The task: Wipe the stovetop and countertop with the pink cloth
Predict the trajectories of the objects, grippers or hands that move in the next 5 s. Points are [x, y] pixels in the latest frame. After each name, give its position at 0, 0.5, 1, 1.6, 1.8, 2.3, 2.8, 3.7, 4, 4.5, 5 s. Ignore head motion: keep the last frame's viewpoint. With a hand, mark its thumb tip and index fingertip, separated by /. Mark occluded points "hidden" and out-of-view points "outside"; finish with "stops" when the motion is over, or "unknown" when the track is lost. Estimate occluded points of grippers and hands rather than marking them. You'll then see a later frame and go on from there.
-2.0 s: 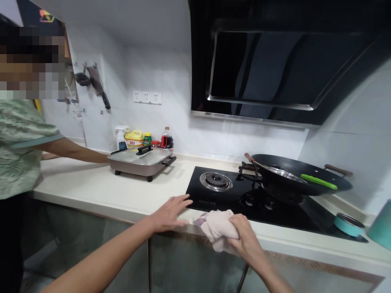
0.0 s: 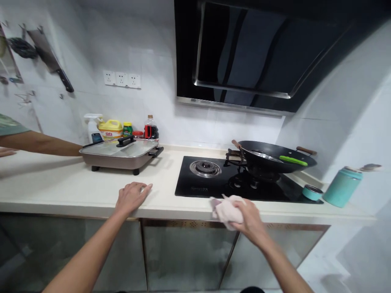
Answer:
pink cloth: [227, 211] [188, 219] [187, 216] [185, 213] [191, 242] [207, 228] [201, 224] [118, 220] [161, 220] [223, 224] [143, 221]
left hand: [150, 185]/[147, 188] [148, 185]/[145, 188] [151, 186]/[147, 189] [184, 225]/[184, 199] [195, 238]/[202, 212] [216, 224]/[217, 208] [201, 229]/[204, 210] [116, 219]/[122, 207] [161, 223]/[163, 209] [226, 221]/[223, 212] [142, 219]/[145, 205]
right hand: [232, 220]/[231, 206] [194, 224]/[193, 224] unknown

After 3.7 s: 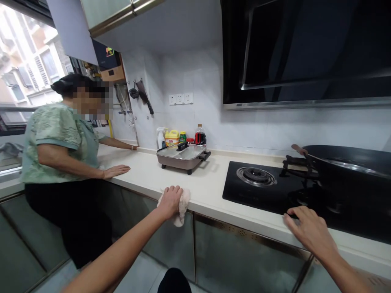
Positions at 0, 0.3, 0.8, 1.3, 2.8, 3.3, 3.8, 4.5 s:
pink cloth: [179, 205] [211, 215] [281, 241] [196, 212] [216, 188] [215, 185] [247, 191] [228, 197]
left hand: [178, 204]/[181, 196] [210, 217]/[212, 205] [284, 239]/[281, 226] [195, 209]/[197, 199] [220, 186]/[221, 181] [216, 181]/[218, 178] [268, 194]/[258, 182] [235, 200]/[230, 185]
right hand: [287, 217]/[288, 217] [286, 215]/[287, 216] [291, 214]/[289, 217] [287, 218]/[287, 216] [286, 215]/[286, 213] [286, 215]/[285, 213] [284, 212]/[286, 208] [290, 209]/[293, 207]

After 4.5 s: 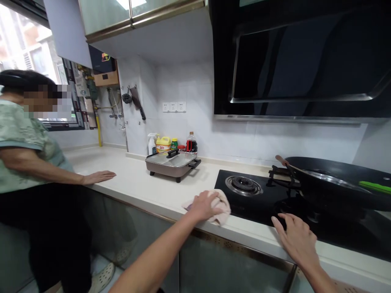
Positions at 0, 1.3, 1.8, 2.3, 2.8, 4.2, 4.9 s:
pink cloth: [216, 207] [196, 218] [149, 202] [168, 207] [224, 223] [275, 240] [288, 244]
left hand: [223, 210]/[219, 195] [196, 227]/[196, 217] [139, 211]/[148, 191] [163, 218]/[170, 201] [226, 235]/[231, 218] [203, 196]/[202, 199] [206, 198]/[205, 201]
right hand: [274, 220]/[278, 217] [274, 230]/[273, 224] unknown

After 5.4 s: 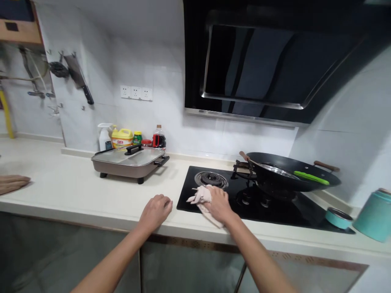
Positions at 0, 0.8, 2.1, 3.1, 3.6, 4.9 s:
pink cloth: [206, 203] [232, 186] [263, 217] [273, 198] [267, 196] [248, 193]
right hand: [203, 201]/[207, 187] [229, 187]/[230, 180] [278, 230]/[266, 216] [263, 193]/[262, 188] [257, 189]/[258, 193] [253, 203]/[249, 189]

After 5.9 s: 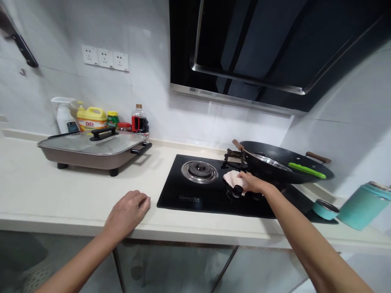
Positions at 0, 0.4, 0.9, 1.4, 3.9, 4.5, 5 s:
pink cloth: [234, 181] [219, 181] [213, 194] [266, 208] [227, 177] [216, 194] [250, 210]
right hand: [242, 193]/[237, 179] [221, 191]/[218, 179] [212, 201]/[217, 193] [270, 212]/[272, 209] [220, 180]/[221, 176] [208, 202]/[206, 193] [248, 213]/[246, 203]

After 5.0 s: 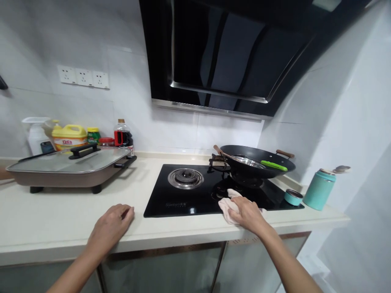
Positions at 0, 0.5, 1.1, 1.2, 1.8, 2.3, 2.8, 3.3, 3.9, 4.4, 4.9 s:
pink cloth: [232, 208] [236, 204] [243, 213] [243, 217] [214, 202] [235, 222] [258, 211] [263, 218] [172, 235] [234, 229] [279, 227]
right hand: [231, 211]/[229, 202] [233, 188]/[235, 186] [228, 203]/[225, 196] [228, 207]/[225, 199] [200, 185]/[199, 183] [225, 210]/[221, 205] [252, 196]/[252, 192] [262, 206]/[267, 202] [159, 255]/[165, 226] [229, 240]/[231, 228] [276, 233]/[279, 217]

